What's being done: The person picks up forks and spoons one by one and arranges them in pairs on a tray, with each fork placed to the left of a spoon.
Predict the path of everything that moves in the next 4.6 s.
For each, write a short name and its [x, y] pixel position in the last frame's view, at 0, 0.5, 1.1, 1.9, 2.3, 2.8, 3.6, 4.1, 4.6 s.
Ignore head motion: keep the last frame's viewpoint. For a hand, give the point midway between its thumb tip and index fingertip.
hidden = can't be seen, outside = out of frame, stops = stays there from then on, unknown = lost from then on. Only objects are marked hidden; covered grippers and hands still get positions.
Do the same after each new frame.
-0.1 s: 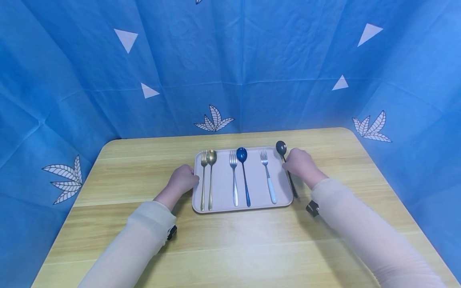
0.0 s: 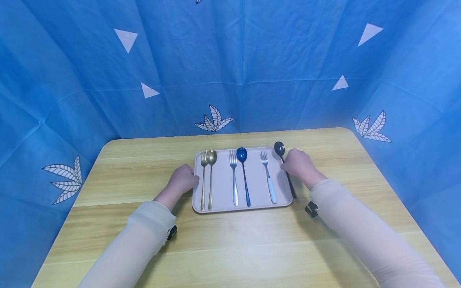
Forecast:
black long-handled spoon: [287, 170] [282, 173] [279, 175] stops
right hand: [285, 167] [280, 171] [278, 173] [276, 173] [276, 174] [275, 174] [274, 173] [274, 175] [279, 170]

